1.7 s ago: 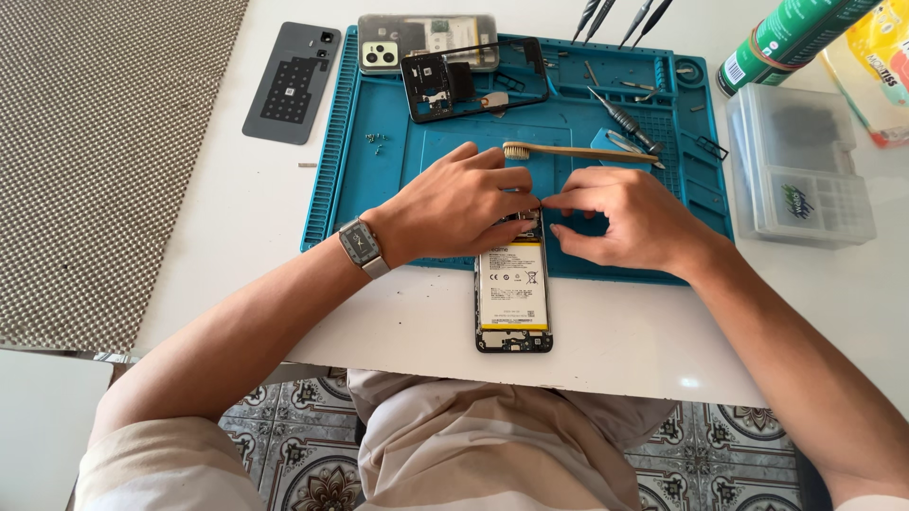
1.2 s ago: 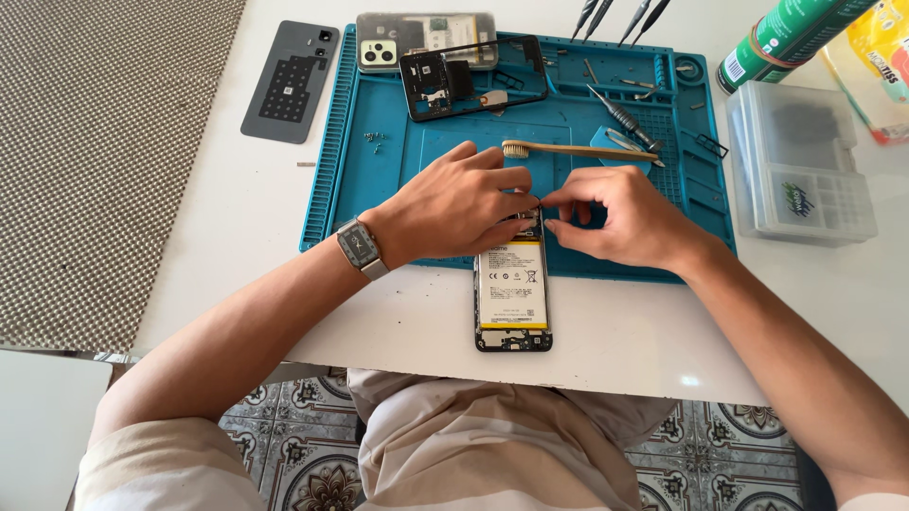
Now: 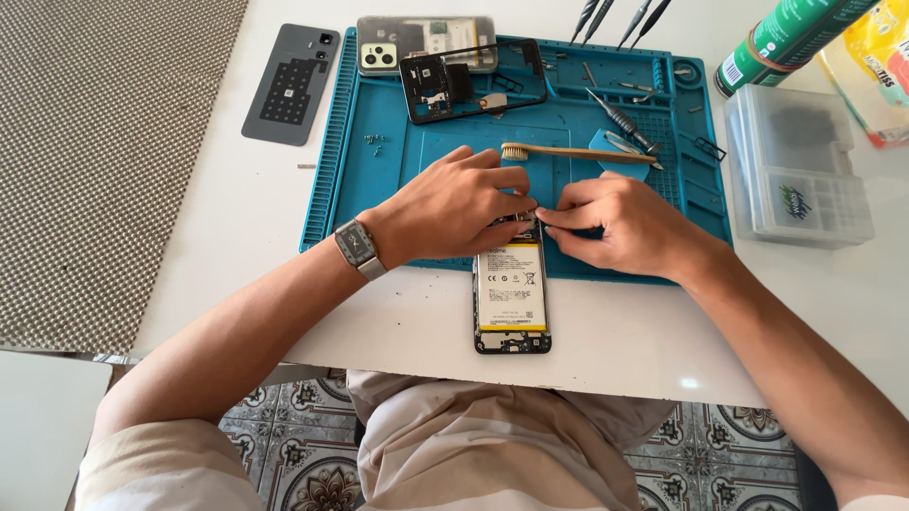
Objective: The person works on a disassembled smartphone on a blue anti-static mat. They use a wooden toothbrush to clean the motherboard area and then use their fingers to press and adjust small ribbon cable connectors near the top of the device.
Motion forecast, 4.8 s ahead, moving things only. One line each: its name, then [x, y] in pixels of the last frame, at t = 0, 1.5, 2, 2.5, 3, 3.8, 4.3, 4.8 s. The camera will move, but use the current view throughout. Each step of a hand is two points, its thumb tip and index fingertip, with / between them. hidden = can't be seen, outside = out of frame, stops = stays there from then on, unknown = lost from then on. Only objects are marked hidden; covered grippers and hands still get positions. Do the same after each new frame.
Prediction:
right hand: [555, 241]/[542, 224] [560, 224]/[550, 210] [563, 222]/[550, 205] [563, 225]/[549, 214] [563, 225]/[547, 216] [565, 226]/[547, 215] [569, 220]/[549, 205] [565, 223]/[547, 208]

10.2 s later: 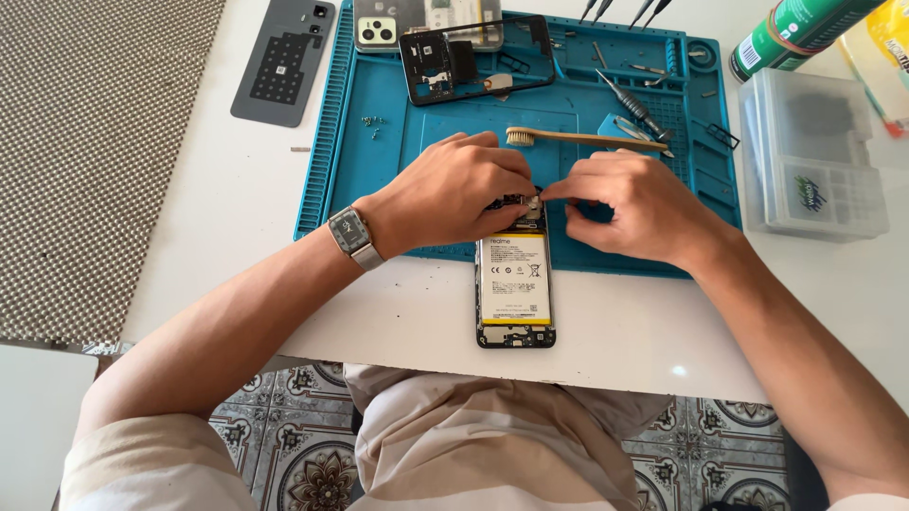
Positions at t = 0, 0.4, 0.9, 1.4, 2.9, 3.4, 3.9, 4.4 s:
right hand: [571, 213]/[552, 200] [572, 211]/[558, 193] [558, 240]/[552, 219] [559, 240]/[558, 220] [565, 251]/[556, 243] [567, 245]/[558, 231] [573, 230]/[559, 215] [572, 238]/[554, 220]

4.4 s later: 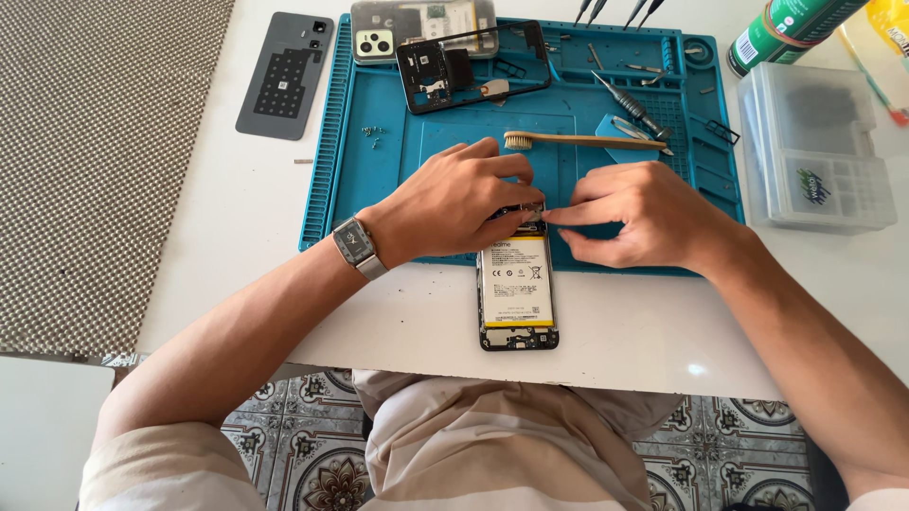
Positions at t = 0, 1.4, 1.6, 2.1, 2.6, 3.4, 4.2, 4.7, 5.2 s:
right hand: [572, 240]/[553, 223] [566, 244]/[548, 215] [568, 244]/[550, 212] [568, 258]/[562, 247] [567, 262]/[566, 247] [563, 256]/[572, 244] [561, 237]/[564, 226] [547, 231]/[562, 222] [553, 233]/[558, 217]

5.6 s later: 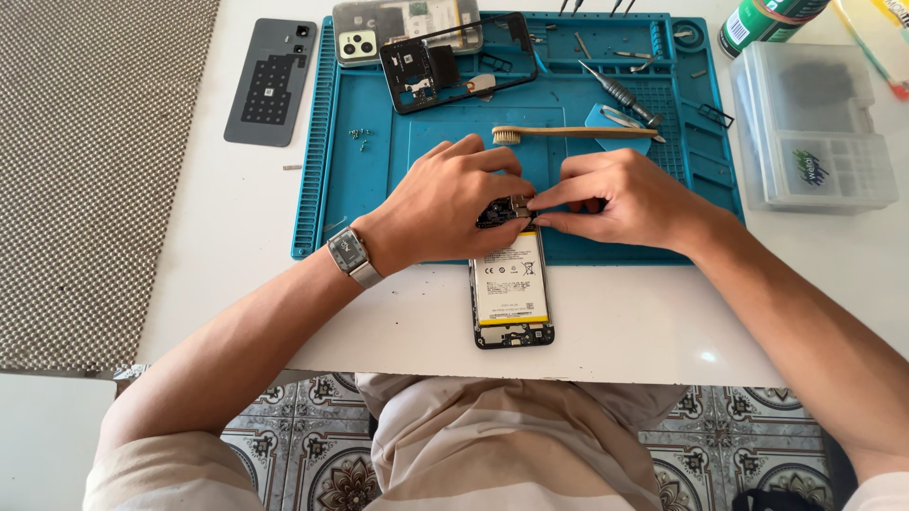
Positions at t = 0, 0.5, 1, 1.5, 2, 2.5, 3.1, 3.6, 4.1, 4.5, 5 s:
right hand: [548, 225]/[536, 209] [549, 227]/[531, 213] [549, 226]/[531, 215] [553, 225]/[536, 220] [562, 228]/[548, 220] [560, 230]/[543, 223] [559, 228]/[546, 219] [559, 224]/[547, 214] [557, 230]/[545, 218] [561, 241]/[549, 223] [566, 246]/[548, 225]

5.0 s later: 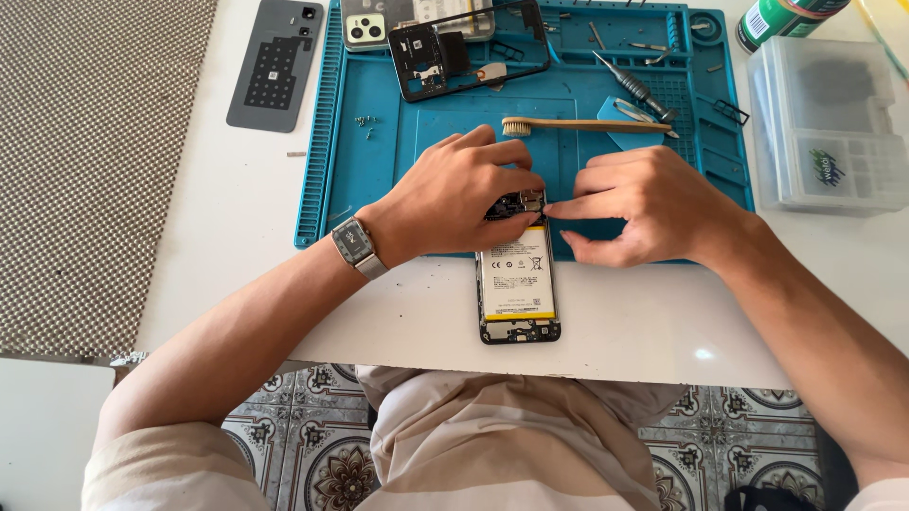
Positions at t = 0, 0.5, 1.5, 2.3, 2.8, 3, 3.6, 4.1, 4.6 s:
left hand: [527, 221]/[533, 191] [535, 204]/[531, 190] [536, 200]/[537, 187] [521, 197]/[536, 186] [533, 200]/[544, 186] [534, 208]/[540, 198] [539, 203]/[536, 194] [530, 192]/[534, 187] [525, 205]/[538, 188]
right hand: [577, 240]/[560, 217] [570, 244]/[563, 216] [573, 250]/[562, 217] [571, 252]/[565, 219] [571, 255]/[564, 219] [571, 254]/[562, 220] [568, 260]/[563, 222] [572, 254]/[565, 212] [573, 252]/[565, 215]

